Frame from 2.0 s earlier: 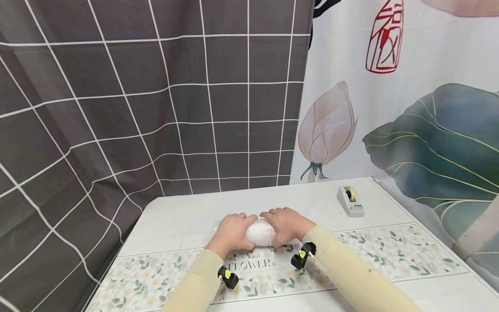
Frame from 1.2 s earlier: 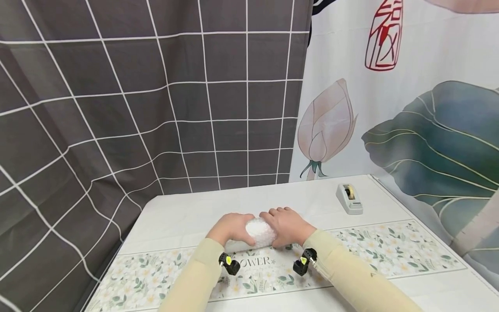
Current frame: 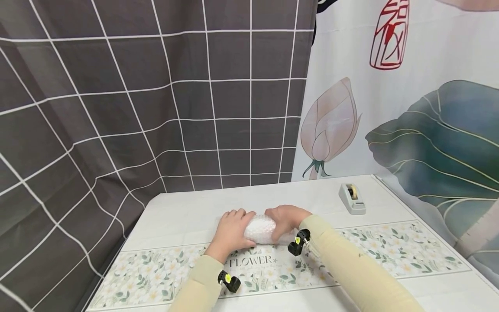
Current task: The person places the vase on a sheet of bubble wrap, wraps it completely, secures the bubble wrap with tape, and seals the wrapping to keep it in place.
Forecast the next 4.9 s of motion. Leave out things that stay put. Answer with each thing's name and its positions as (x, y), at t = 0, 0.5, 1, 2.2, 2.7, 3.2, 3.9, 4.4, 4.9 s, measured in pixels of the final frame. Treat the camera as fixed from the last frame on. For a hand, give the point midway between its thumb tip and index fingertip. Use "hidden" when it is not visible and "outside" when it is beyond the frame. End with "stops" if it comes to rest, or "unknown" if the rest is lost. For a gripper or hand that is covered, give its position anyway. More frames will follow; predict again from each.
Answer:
right hand: (275, 232) (273, 225) (274, 226) (276, 226) (276, 215) (364, 200) (361, 203) (361, 204) (368, 208)

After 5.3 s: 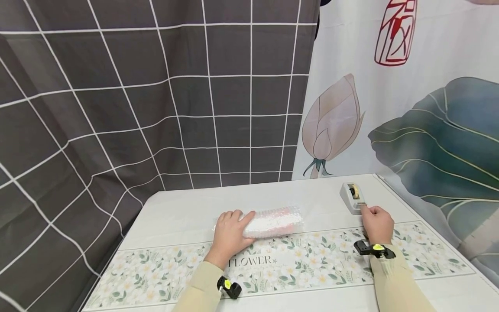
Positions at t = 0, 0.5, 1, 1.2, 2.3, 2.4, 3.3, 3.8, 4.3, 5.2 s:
left hand: (258, 226) (258, 226) (258, 226) (258, 226) (258, 226) (258, 226) (258, 226) (259, 226) (256, 216) (255, 217)
right hand: (370, 214) (371, 210) (369, 207) (370, 205) (372, 215) (372, 216) (364, 210) (318, 209) (277, 231) (266, 241)

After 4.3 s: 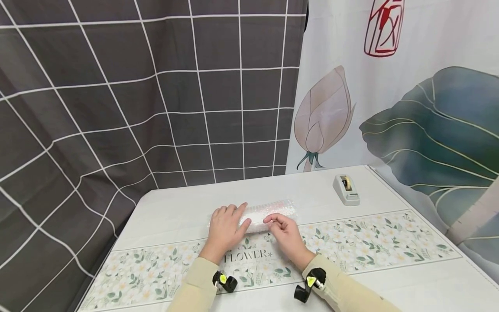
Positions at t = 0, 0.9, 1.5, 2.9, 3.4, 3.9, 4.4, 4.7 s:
right hand: (271, 225) (261, 236) (260, 236) (257, 241) (258, 236) (258, 238) (262, 244) (266, 233)

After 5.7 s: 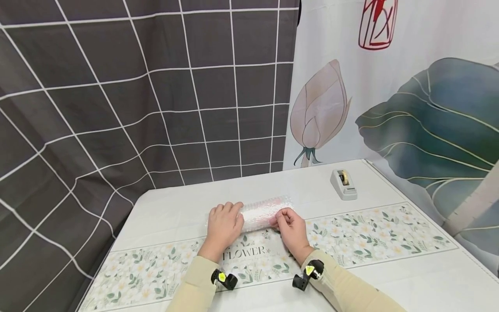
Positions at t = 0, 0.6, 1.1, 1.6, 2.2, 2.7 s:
pink and white vase in bubble wrap: (252, 215) (250, 218) (256, 216) (259, 208) (258, 198) (257, 196)
left hand: (244, 209) (243, 210) (247, 209) (250, 206) (251, 199) (250, 199)
right hand: (280, 216) (277, 212) (273, 207) (271, 200) stops

